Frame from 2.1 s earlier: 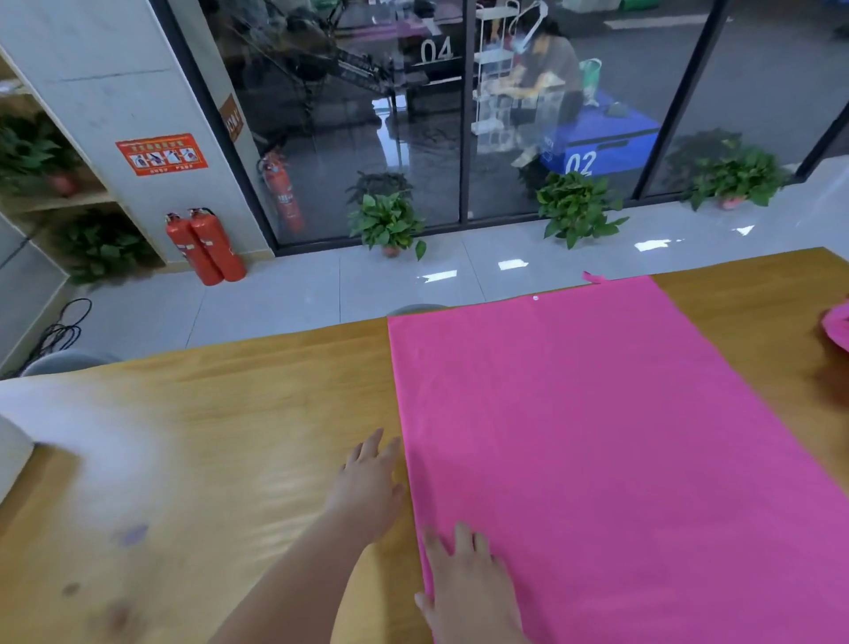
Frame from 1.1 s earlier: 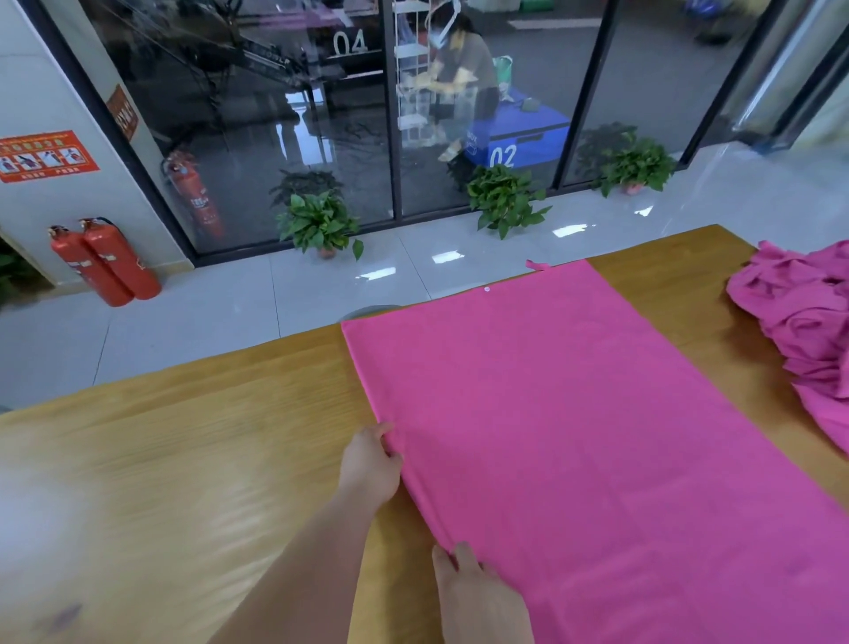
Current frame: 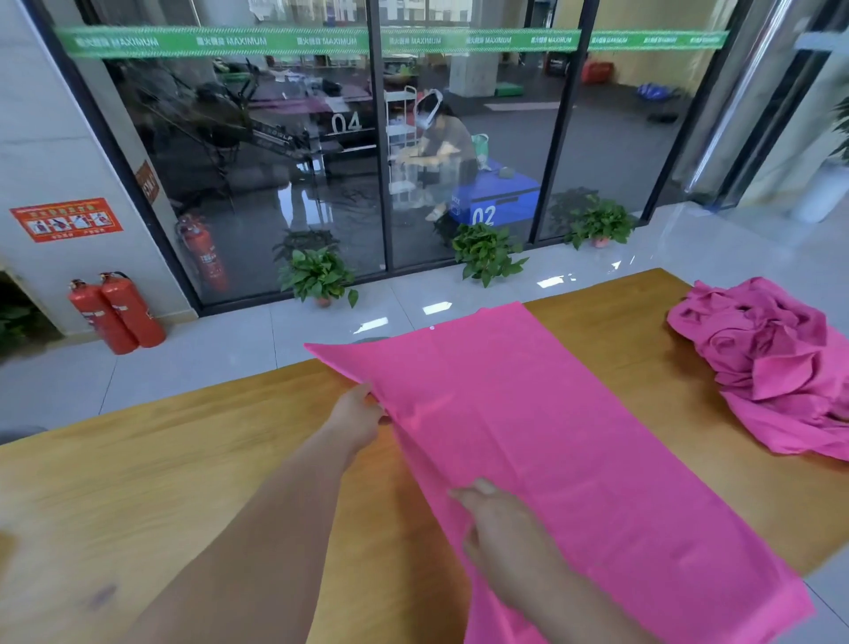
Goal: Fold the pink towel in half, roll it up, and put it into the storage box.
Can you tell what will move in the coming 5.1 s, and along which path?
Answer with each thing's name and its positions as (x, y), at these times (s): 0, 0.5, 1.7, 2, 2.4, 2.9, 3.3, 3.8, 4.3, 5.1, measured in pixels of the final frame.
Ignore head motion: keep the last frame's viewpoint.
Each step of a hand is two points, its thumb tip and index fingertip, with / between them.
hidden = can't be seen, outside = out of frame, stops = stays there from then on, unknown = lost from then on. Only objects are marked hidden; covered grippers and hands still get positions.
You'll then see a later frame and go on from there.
pink towel: (557, 471) (546, 451) (562, 451) (560, 465) (566, 465) (591, 460) (602, 466) (626, 470) (621, 473) (601, 473)
left hand: (377, 414)/(393, 397) (502, 363)/(492, 335) (614, 461)/(603, 424) (646, 530)/(624, 478) (660, 558)/(618, 509) (838, 567)/(817, 548) outside/(704, 584) outside outside outside
right hand: (479, 528)/(446, 487) (614, 446)/(588, 411) (701, 476)/(677, 444) (739, 545)/(703, 503) (751, 558)/(710, 516) (812, 519)/(794, 539) (799, 540)/(779, 512) (840, 543)/(830, 531) outside/(838, 559) (840, 597)/(826, 586)

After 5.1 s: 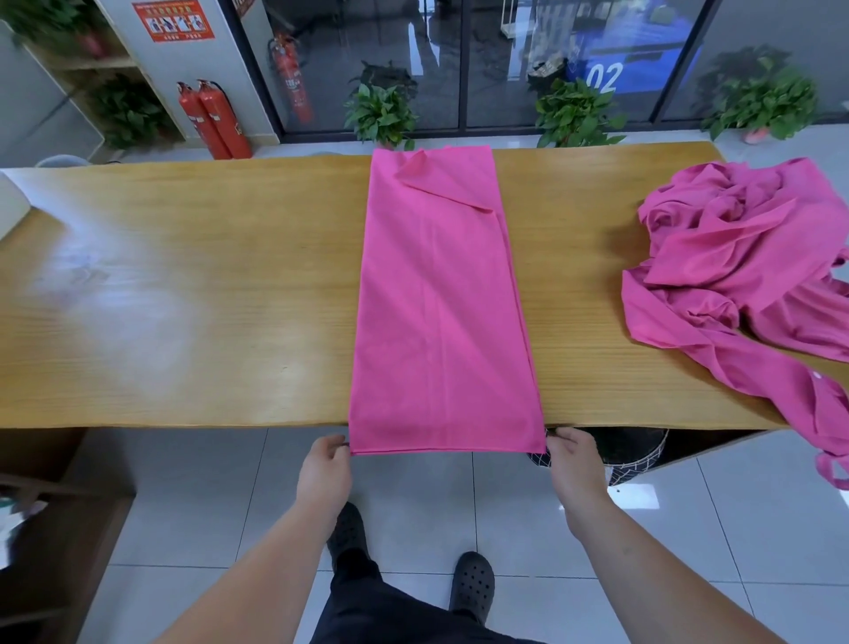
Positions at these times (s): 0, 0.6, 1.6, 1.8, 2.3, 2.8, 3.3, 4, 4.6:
pink towel: (440, 303) (439, 277) (428, 319) (427, 326) (425, 313) (415, 283) (423, 275) (433, 254) (429, 248)
left hand: (341, 451)/(344, 441) (348, 369)/(347, 375) (362, 443)/(369, 408) (364, 431)/(371, 406) (376, 349)/(382, 329) (388, 264)/(387, 232) (395, 249)/(384, 229) (409, 231)/(396, 207) (406, 210)/(390, 190)
right hand: (553, 440)/(554, 433) (536, 357)/(538, 355) (476, 433)/(489, 405) (477, 406)/(488, 407) (461, 335)/(476, 352) (417, 251)/(421, 230) (418, 241)/(418, 226) (484, 206)/(480, 184) (440, 206)/(447, 186)

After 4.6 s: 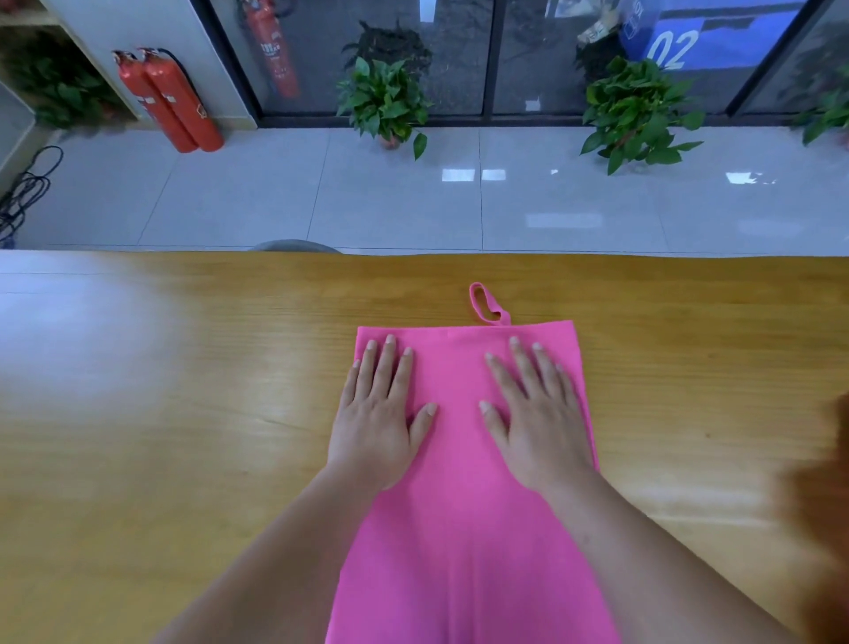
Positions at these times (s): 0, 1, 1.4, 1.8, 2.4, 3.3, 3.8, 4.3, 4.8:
pink towel: (467, 494) (468, 591) (472, 593) (476, 557) (476, 535) (487, 582) stops
left hand: (427, 400)/(399, 351) (432, 593)/(412, 514) (444, 549)/(423, 477) (431, 549)/(416, 478) (433, 557)/(415, 483) outside outside outside outside
right hand: (486, 401)/(498, 353) (486, 583)/(519, 514) (492, 543)/(521, 481) (511, 548)/(541, 484) (507, 558)/(535, 495) outside outside outside outside

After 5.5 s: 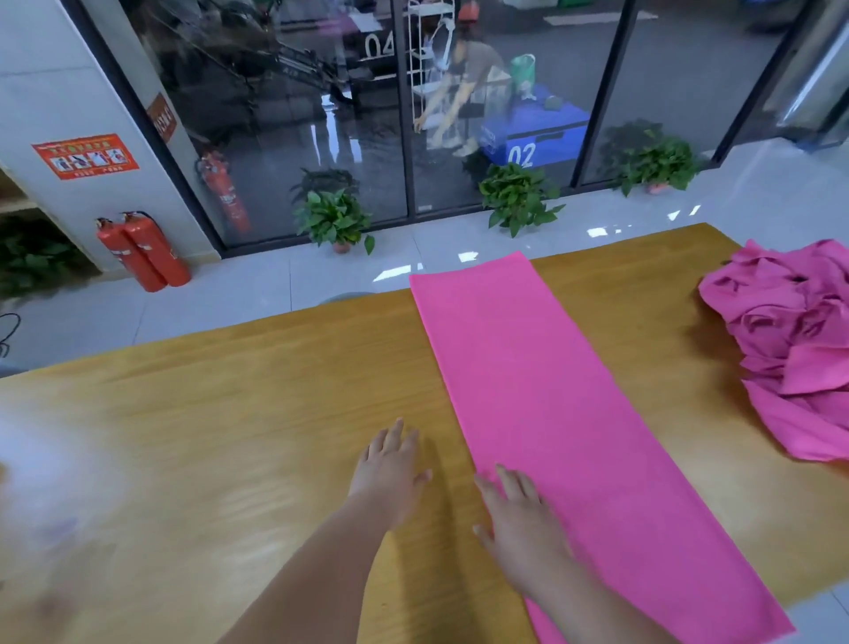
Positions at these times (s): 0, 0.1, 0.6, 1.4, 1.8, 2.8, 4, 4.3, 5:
pink towel: (564, 445) (564, 445) (564, 445) (560, 441) (545, 449) (567, 416) (593, 446) (618, 460) (656, 490)
left hand: (425, 467)/(414, 425) (426, 458)/(415, 418) (446, 425)/(436, 395) (450, 394)/(450, 380) (435, 415)/(431, 400) (577, 358)/(548, 337) outside/(662, 596) outside/(669, 625) outside
right hand: (475, 521)/(478, 471) (468, 522)/(470, 471) (482, 539)/(471, 486) (512, 568)/(496, 503) (485, 534)/(470, 498) (648, 469)/(619, 432) (748, 602)/(738, 574) (774, 623)/(776, 609) outside

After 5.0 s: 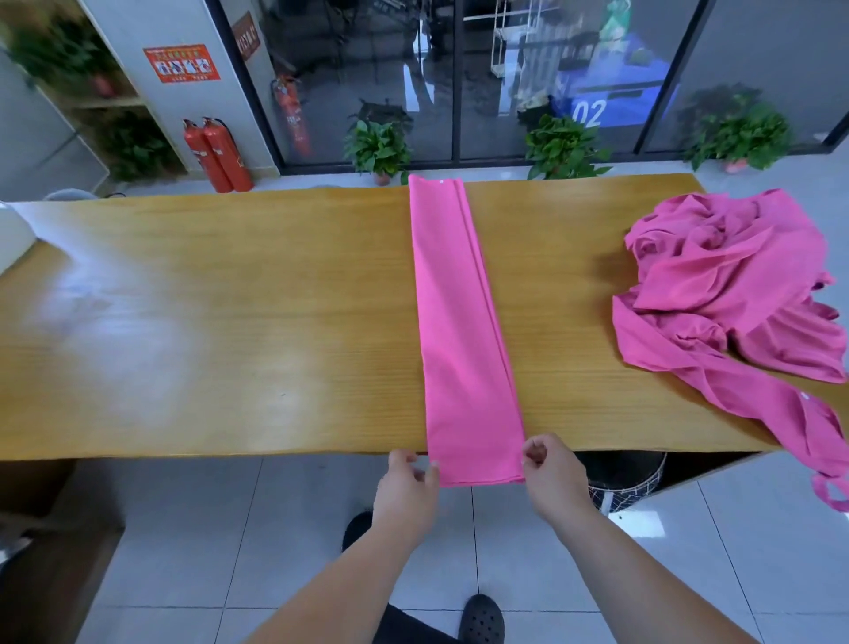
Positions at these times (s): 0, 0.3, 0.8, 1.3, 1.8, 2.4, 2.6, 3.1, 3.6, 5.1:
pink towel: (460, 332) (465, 338) (467, 336) (457, 352) (455, 350) (454, 349) (453, 339) (458, 333) (455, 322) (461, 352)
left hand: (434, 462)/(419, 460) (433, 462)/(441, 467) (446, 465)/(453, 470) (406, 500)/(400, 496) (428, 457)/(432, 441) (409, 377)/(421, 360) (402, 329)/(412, 309) (404, 285)/(405, 262) (409, 257)/(408, 242) (438, 238)/(428, 218)
right hand: (529, 459)/(518, 452) (546, 458)/(527, 444) (544, 467)/(536, 457) (539, 505)/(525, 500) (484, 451)/(496, 454) (471, 369)/(478, 380) (467, 328)/(472, 318) (466, 273)/(472, 267) (459, 227)/(460, 235) (449, 232)/(454, 214)

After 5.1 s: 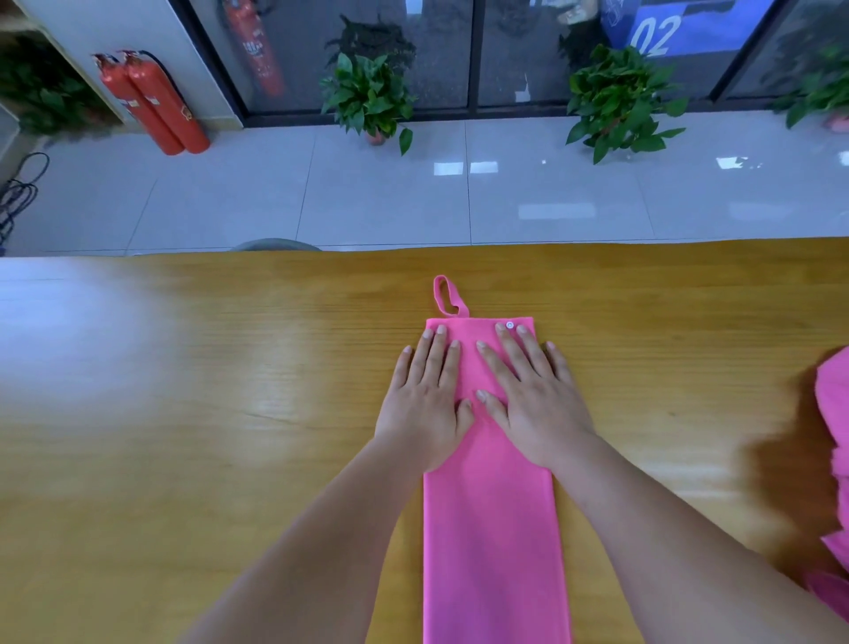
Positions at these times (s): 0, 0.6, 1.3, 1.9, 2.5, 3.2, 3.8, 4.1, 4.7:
pink towel: (488, 491) (488, 491) (498, 530) (484, 512) (477, 488) (474, 514) (474, 554) (474, 554) (482, 599)
left hand: (465, 391)/(447, 340) (476, 514)/(465, 450) (469, 584)/(459, 503) (462, 556)/(451, 480) (461, 571)/(453, 495) outside/(441, 560) outside outside outside
right hand: (486, 384)/(493, 337) (495, 509)/(505, 447) (512, 575)/(532, 503) (496, 547)/(518, 477) (481, 570)/(498, 499) outside/(528, 588) outside outside outside

